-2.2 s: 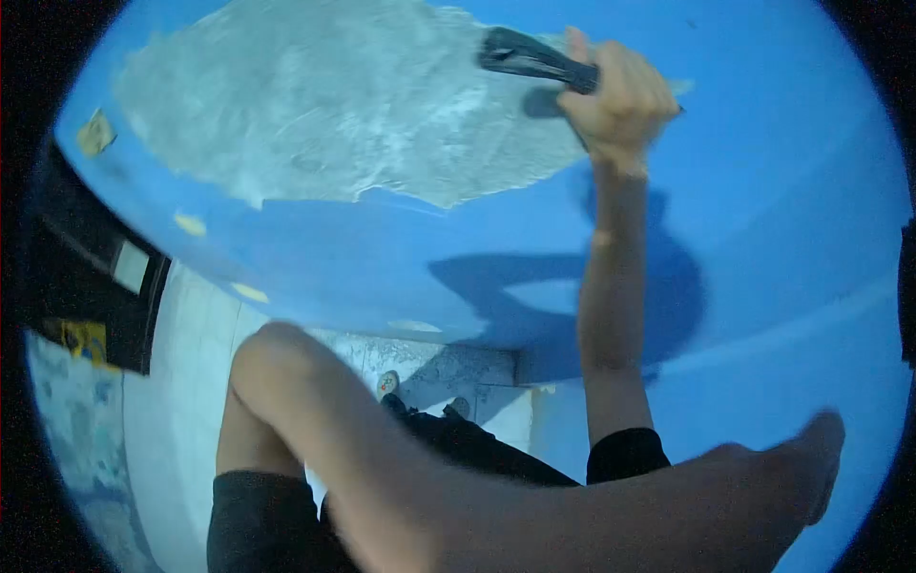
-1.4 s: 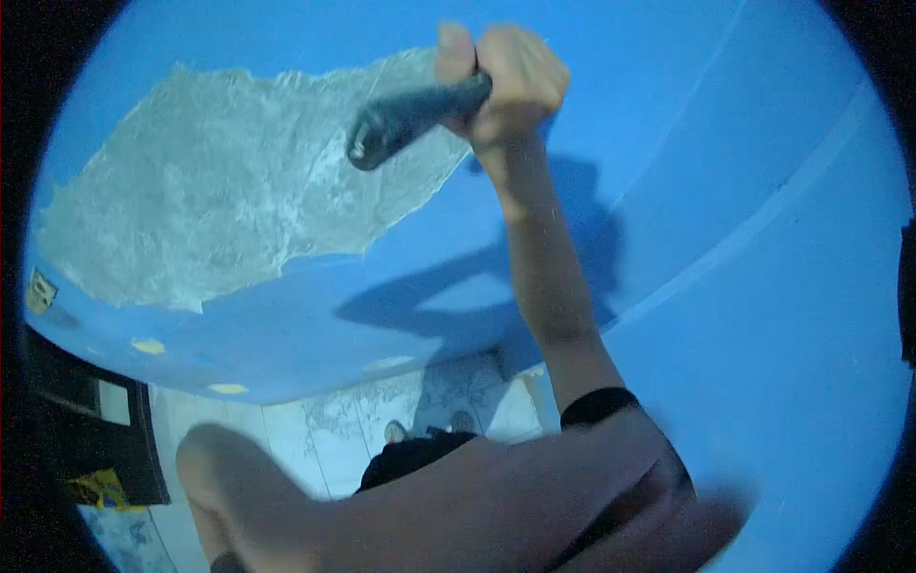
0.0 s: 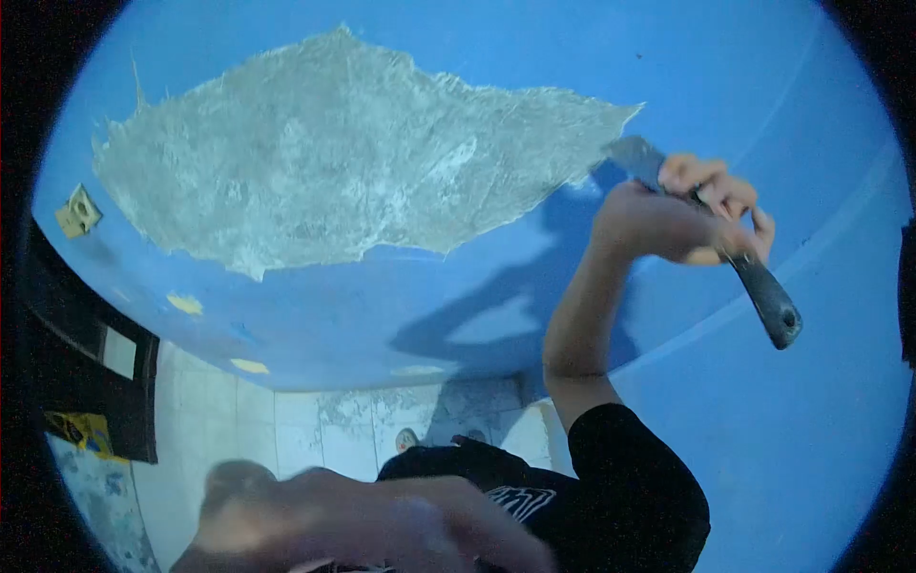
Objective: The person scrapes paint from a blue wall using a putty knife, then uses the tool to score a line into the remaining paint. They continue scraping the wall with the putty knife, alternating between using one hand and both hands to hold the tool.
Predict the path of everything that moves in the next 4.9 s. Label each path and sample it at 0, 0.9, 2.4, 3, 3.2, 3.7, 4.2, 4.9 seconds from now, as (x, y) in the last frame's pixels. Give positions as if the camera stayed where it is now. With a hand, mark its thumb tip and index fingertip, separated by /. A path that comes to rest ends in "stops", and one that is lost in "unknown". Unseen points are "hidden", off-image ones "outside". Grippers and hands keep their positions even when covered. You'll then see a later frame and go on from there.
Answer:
putty knife with black handle: (704, 212) (683, 121) (598, 191) (574, 213) (552, 230) (537, 232) (457, 306) (306, 288)
left hand: (358, 569)/(472, 564) outside (739, 540)/(732, 517) (689, 545)/(699, 512) outside/(679, 540) (708, 555)/(726, 479) (426, 375)/(408, 349) (298, 310)/(294, 297)
right hand: (754, 242)/(741, 203) (786, 161)/(725, 161) (587, 147)/(578, 177) (575, 179)/(561, 199) (548, 190)/(541, 207) (554, 191)/(543, 205) (414, 309)/(435, 317) (411, 368)/(413, 332)

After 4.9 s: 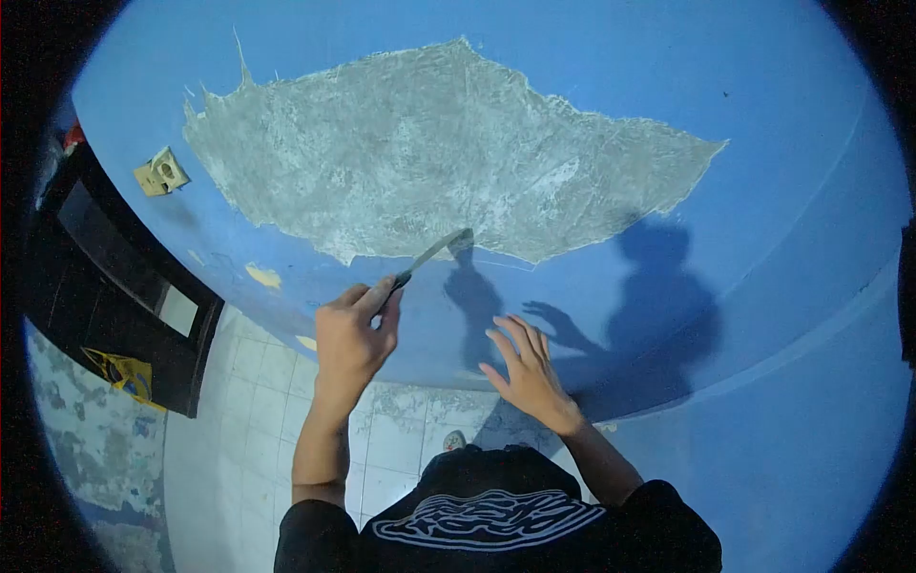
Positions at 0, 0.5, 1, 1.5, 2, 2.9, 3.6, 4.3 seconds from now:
putty knife with black handle: (405, 276) (434, 266) (449, 267) (440, 272) (433, 286) (482, 287) (480, 274) (473, 273)
left hand: (394, 296)/(392, 283) (432, 290)/(427, 284) (457, 286)/(451, 286) (446, 289)/(441, 293) (456, 311)/(448, 315) (474, 303)/(471, 294) (467, 287)/(472, 282) (463, 285)/(464, 280)
right hand: (488, 368)/(495, 334) (505, 395)/(511, 381) (590, 366)/(597, 359) (790, 371)/(818, 380) (778, 335)/(812, 338) stops

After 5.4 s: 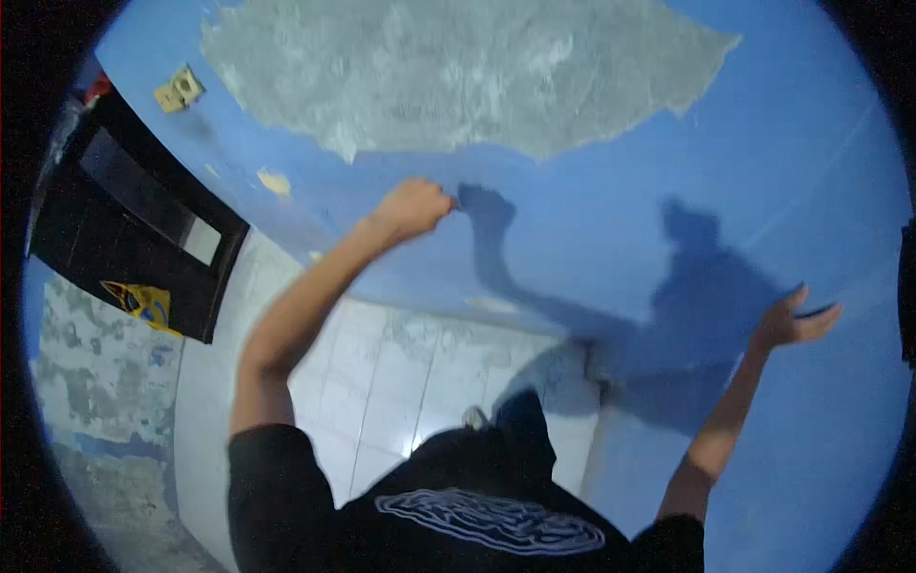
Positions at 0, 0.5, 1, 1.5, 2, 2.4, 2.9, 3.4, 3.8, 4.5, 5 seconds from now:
putty knife with black handle: (441, 202) (420, 136) (440, 125) (459, 132) (474, 132) (474, 143) (504, 148) (457, 174) (435, 183) (416, 142) (411, 148)
left hand: (432, 206)/(436, 203) (412, 144)/(399, 146) (423, 140)/(433, 136) (446, 147)/(454, 144) (458, 142)/(471, 137) (475, 154)/(479, 149) (492, 152)/(498, 150) (452, 187)/(464, 177) (421, 185)/(422, 183) (399, 152)/(399, 151) (404, 166)/(403, 163)

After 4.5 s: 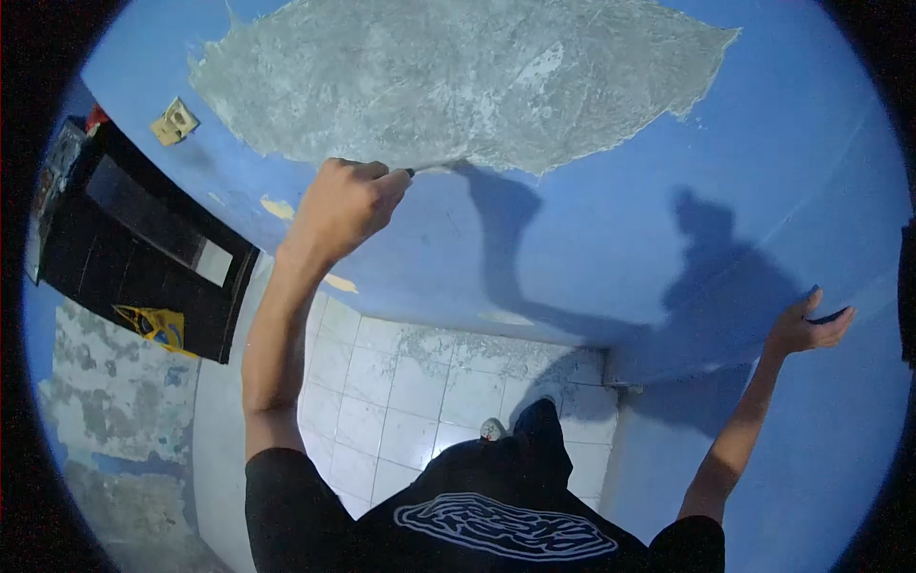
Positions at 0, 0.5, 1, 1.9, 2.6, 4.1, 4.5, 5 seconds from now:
putty knife with black handle: (406, 173) (404, 178) (412, 185) (429, 175) (471, 182) (458, 270) (495, 240) (508, 236)
left hand: (391, 185)/(390, 183) (398, 197)/(397, 194) (406, 205)/(403, 202) (431, 185)/(426, 182) (461, 195)/(456, 191) (454, 296)/(463, 289) (490, 248)/(503, 253) (505, 239)/(528, 252)
right hand: (819, 282)/(850, 305) (819, 283)/(851, 305) (817, 280)/(848, 303) (817, 282)/(849, 305) (816, 282)/(849, 305) (491, 231)/(481, 239) (492, 187)/(501, 208) (495, 177)/(513, 201)

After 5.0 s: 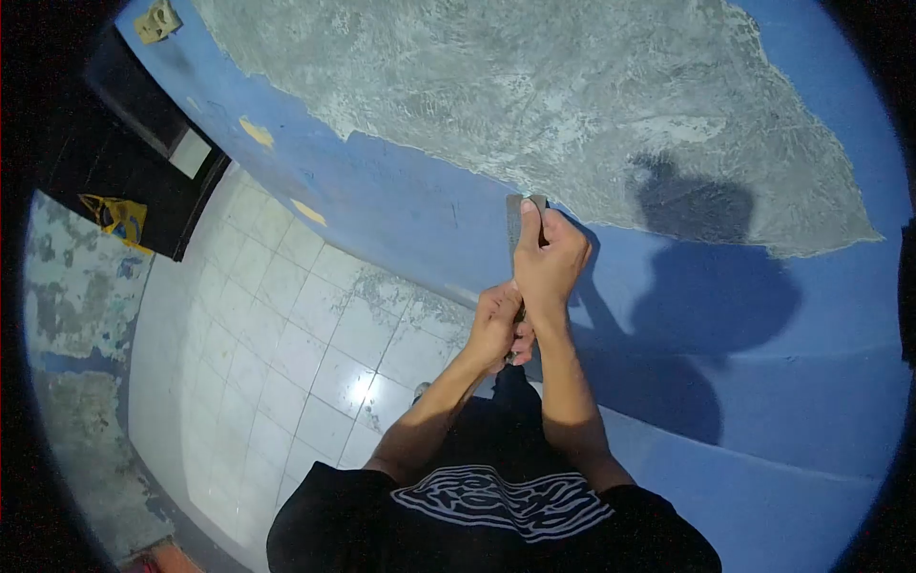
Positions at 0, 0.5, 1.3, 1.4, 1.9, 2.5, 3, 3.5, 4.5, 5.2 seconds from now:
putty knife with black handle: (521, 281) (525, 281) (524, 280) (524, 279) (539, 294) (535, 285) (533, 280) (545, 275) (555, 267) (567, 276)
left hand: (516, 280)/(535, 305) (524, 278)/(543, 300) (524, 269)/(546, 292) (524, 272)/(544, 299) (530, 272)/(555, 299) (531, 269)/(553, 300) (521, 236)/(550, 265) (529, 208)/(552, 247) (527, 198)/(561, 240) (525, 199)/(555, 230)
right hand: (533, 205)/(542, 243) (527, 202)/(540, 238) (525, 199)/(538, 235) (525, 199)/(539, 235) (532, 218)/(551, 250) (534, 209)/(552, 248) (546, 233)/(548, 252) (537, 299)/(531, 323) (551, 291)/(550, 308) (567, 299)/(561, 317)

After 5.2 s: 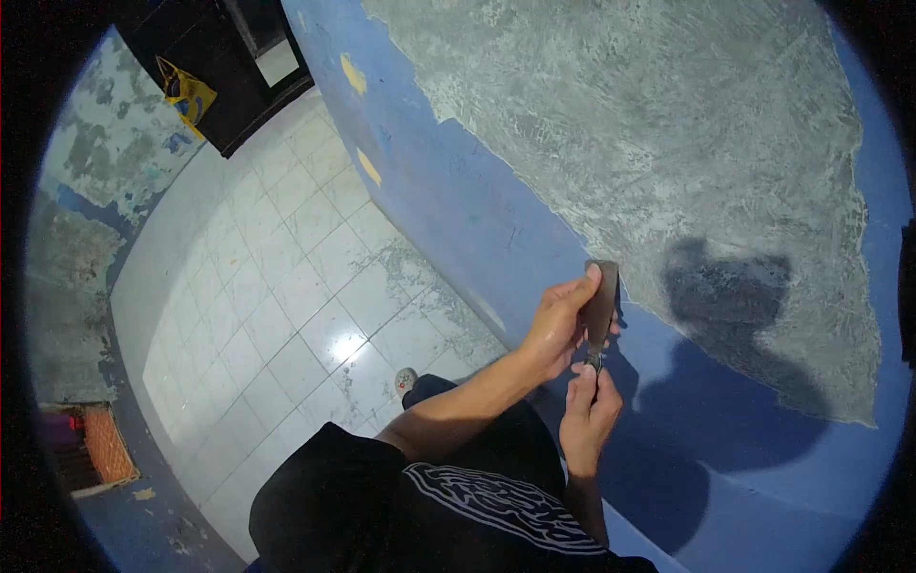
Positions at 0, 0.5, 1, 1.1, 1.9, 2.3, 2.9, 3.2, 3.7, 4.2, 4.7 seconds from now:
putty knife with black handle: (597, 344) (599, 348) (589, 333) (600, 348) (590, 328) (598, 349) (585, 336) (579, 330) (576, 328) (579, 331) (590, 343)
left hand: (591, 258)/(604, 297) (591, 263)/(601, 302) (587, 262)/(600, 292) (589, 269)/(600, 299) (585, 257)/(595, 295) (589, 257)/(601, 293) (583, 268)/(594, 293) (582, 264)/(591, 292) (582, 258)/(586, 294) (580, 257)/(585, 295) (580, 252)/(590, 287)
right hand: (587, 364)/(573, 377) (590, 364)/(582, 369) (590, 360)/(581, 387) (594, 363)/(584, 390) (589, 357)/(579, 385) (592, 370)/(580, 399) (580, 358)/(573, 383) (575, 355)/(569, 374) (575, 354)/(572, 378) (569, 356)/(566, 371) (576, 354)/(568, 381)

